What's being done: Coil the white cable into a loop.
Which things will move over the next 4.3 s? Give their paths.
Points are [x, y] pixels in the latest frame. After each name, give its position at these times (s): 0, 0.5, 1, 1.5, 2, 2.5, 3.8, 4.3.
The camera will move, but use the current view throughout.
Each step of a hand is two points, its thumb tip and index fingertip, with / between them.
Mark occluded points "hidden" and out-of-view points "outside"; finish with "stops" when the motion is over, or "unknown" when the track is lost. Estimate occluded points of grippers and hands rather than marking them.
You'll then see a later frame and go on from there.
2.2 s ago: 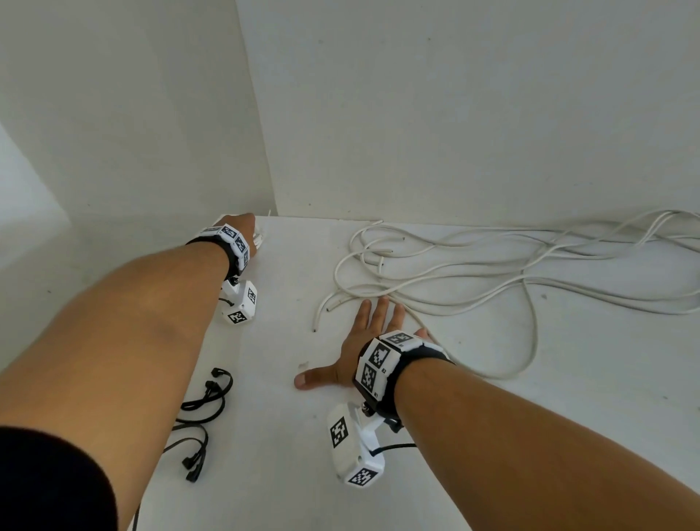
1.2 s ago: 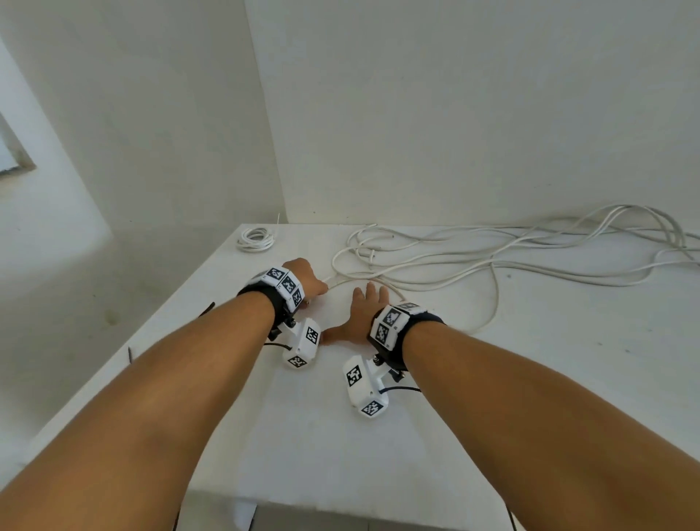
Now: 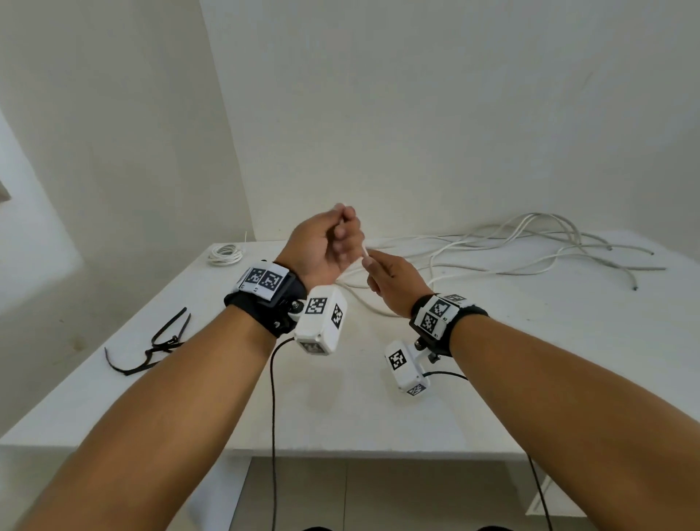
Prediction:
white cable: [364, 250] [381, 289] [393, 271] [387, 237] [374, 270] [386, 289] [378, 252] [374, 228]
left hand: [344, 208]/[349, 218] [377, 238]/[377, 262] [382, 258]/[369, 297] [376, 236]/[380, 257] [362, 224]/[367, 239] [380, 259]/[373, 277] [374, 225]/[382, 240] [381, 229]/[379, 244]
right hand: [365, 255]/[352, 265] [373, 291]/[380, 303] [388, 279]/[389, 278] [397, 237]/[392, 256] [379, 276]/[390, 296] [383, 294]/[389, 303] [393, 259]/[394, 286] [381, 292]/[386, 304]

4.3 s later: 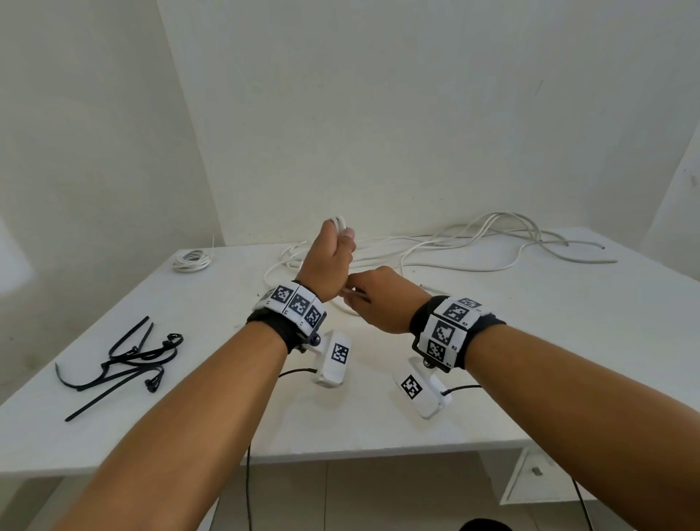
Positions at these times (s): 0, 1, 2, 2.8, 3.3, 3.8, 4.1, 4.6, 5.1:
white cable: [340, 228] [356, 244] [332, 239] [348, 249] [347, 246] [340, 238] [335, 247] [306, 276] [191, 304]
left hand: [347, 228]/[345, 242] [340, 234]/[344, 266] [340, 243]/[337, 260] [347, 249]/[330, 280] [328, 221]/[316, 253] [318, 219]/[324, 253] [302, 213]/[332, 247] [286, 232]/[304, 248] [179, 271]/[177, 285]
right hand: [348, 291]/[354, 302] [373, 237]/[367, 247] [346, 298]/[347, 305] [361, 241]/[363, 240] [354, 239]/[349, 227] [350, 246]/[342, 226] [346, 234]/[340, 214] [315, 252]/[288, 242] [187, 283]/[181, 282]

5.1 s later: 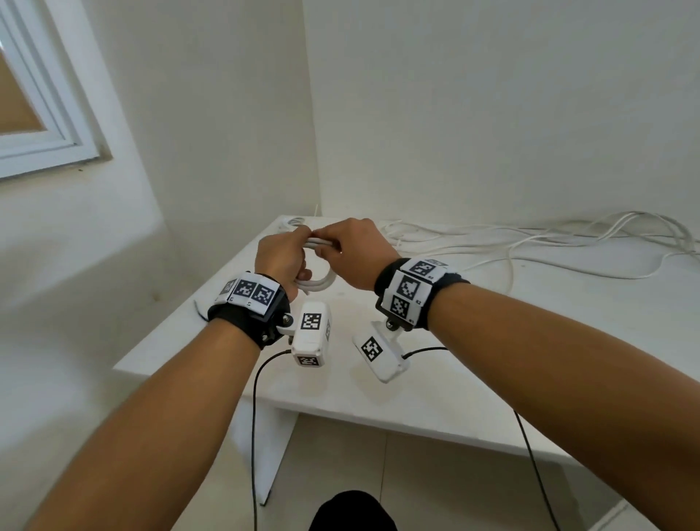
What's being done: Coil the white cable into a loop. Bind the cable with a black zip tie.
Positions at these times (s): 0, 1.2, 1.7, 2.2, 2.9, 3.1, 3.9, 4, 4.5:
white cable: [316, 266] [255, 286] [380, 298] [442, 323] [453, 312] [452, 312] [454, 304] [455, 306] [462, 307]
black zip tie: hidden [284, 270] [378, 280] [455, 298] [450, 291] [473, 237] [463, 272] [467, 274] [476, 274]
left hand: [308, 235]/[307, 247] [262, 247]/[240, 266] [384, 264]/[379, 272] [457, 290]/[449, 302] [447, 281]/[449, 284] [446, 279]/[451, 284] [451, 271]/[453, 282] [458, 271]/[458, 282] [471, 269]/[476, 264]
right hand: [318, 246]/[310, 245] [295, 258]/[288, 266] [398, 272]/[393, 279] [474, 284]/[463, 279] [450, 302]/[456, 296] [455, 304]/[456, 296] [471, 270]/[483, 267] [477, 261]/[488, 259] [480, 257]/[491, 256]

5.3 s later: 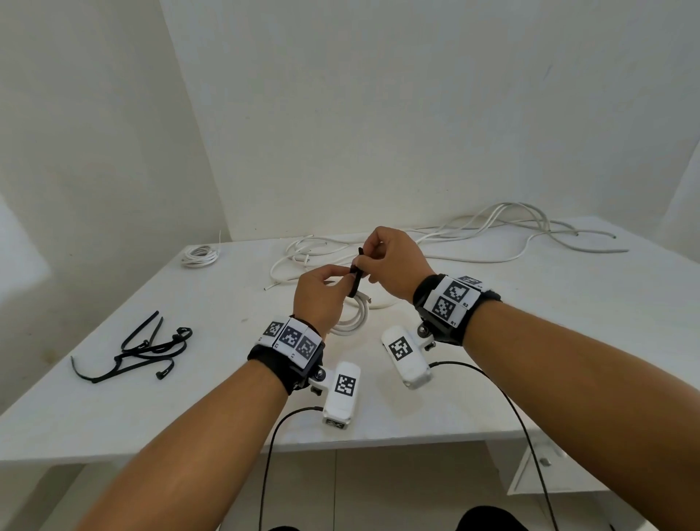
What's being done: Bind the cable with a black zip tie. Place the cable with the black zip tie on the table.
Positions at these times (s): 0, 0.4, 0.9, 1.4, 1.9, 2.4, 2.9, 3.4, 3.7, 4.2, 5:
white cable: [350, 313] [339, 300] [343, 308] [344, 311] [346, 310] [351, 306] [346, 302] [312, 302] [244, 299] [206, 263] [247, 244]
black zip tie: [357, 274] [350, 277] [353, 285] [361, 287] [355, 281] [356, 267] [349, 263] [322, 254] [245, 262] [206, 238] [256, 231]
left hand: [353, 271]/[355, 274] [336, 268]/[332, 273] [340, 275]/[337, 279] [348, 274]/[350, 278] [351, 273]/[351, 276] [346, 272]/[356, 275] [348, 277]/[352, 274] [322, 278]/[319, 282] [253, 276]/[254, 275] [207, 266]/[208, 257] [243, 247]/[240, 246]
right hand: [358, 259]/[366, 256] [360, 247]/[359, 248] [357, 267]/[358, 283] [355, 265]/[359, 257] [351, 263]/[357, 268] [362, 245]/[364, 254] [344, 246]/[346, 262] [315, 253]/[315, 267] [281, 284]/[281, 303] [242, 321]/[292, 277] [238, 327]/[294, 280]

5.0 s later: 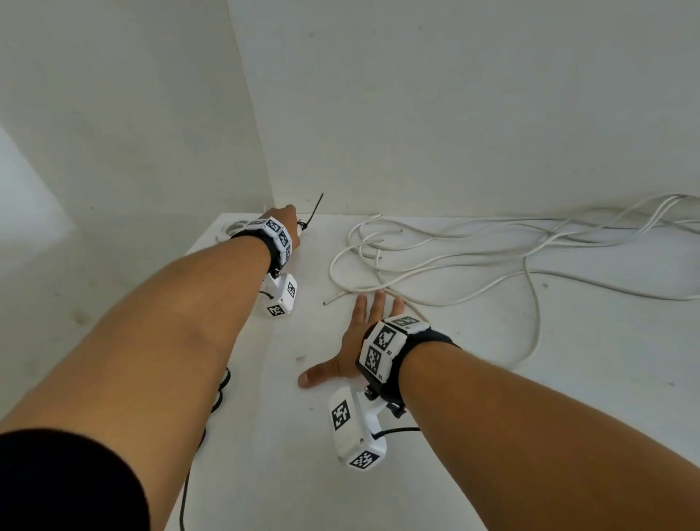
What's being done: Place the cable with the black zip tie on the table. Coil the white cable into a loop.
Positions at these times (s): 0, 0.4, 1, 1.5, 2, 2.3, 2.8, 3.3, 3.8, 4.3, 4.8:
white cable: [299, 228] [297, 234] [293, 248] [289, 263] stops
black zip tie: [313, 212] [317, 216] [319, 226] stops
white cable: hidden hidden [347, 251] [410, 229] [505, 249] [566, 249] [472, 331] [481, 372] [534, 355] [583, 353] [562, 364]
left hand: [294, 231]/[289, 228] [302, 235]/[307, 231] [333, 266]/[334, 263] [390, 228]/[387, 236] [475, 253]/[468, 302] [525, 304]/[515, 377] [480, 273]/[531, 294] [455, 309]/[456, 350] [525, 339]/[497, 404] [557, 376]/[527, 445] [549, 328]/[552, 406]
right hand: [294, 379]/[363, 292] [303, 385]/[363, 292] [311, 386]/[361, 292] [426, 283]/[431, 262] [529, 235]/[522, 235] [625, 194]/[613, 198] [492, 349]/[474, 368] [502, 385]/[492, 379] [539, 349]/[540, 344] [589, 302]/[603, 311] [534, 328]/[551, 394]

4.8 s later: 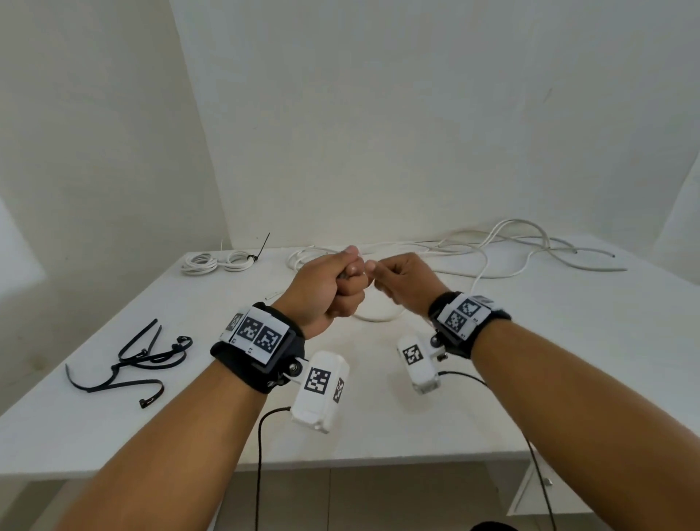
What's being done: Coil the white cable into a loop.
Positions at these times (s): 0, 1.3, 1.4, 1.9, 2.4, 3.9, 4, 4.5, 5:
white cable: [365, 268] [382, 265] [385, 258] [378, 243] [359, 228] [353, 243] [353, 241] [339, 227] [363, 277]
left hand: [351, 247]/[346, 273] [378, 252]/[371, 283] [381, 250]/[371, 281] [375, 209]/[377, 235] [376, 230]/[371, 246] [349, 206]/[363, 223] [344, 202]/[364, 211] [350, 224]/[360, 224] [367, 264]/[356, 295]
right hand: [363, 262]/[370, 291] [386, 257]/[390, 255] [390, 253]/[392, 252] [385, 258]/[401, 286] [373, 289]/[380, 301] [377, 248]/[378, 272] [372, 261]/[382, 283] [365, 287]/[367, 294] [359, 288]/[366, 284]

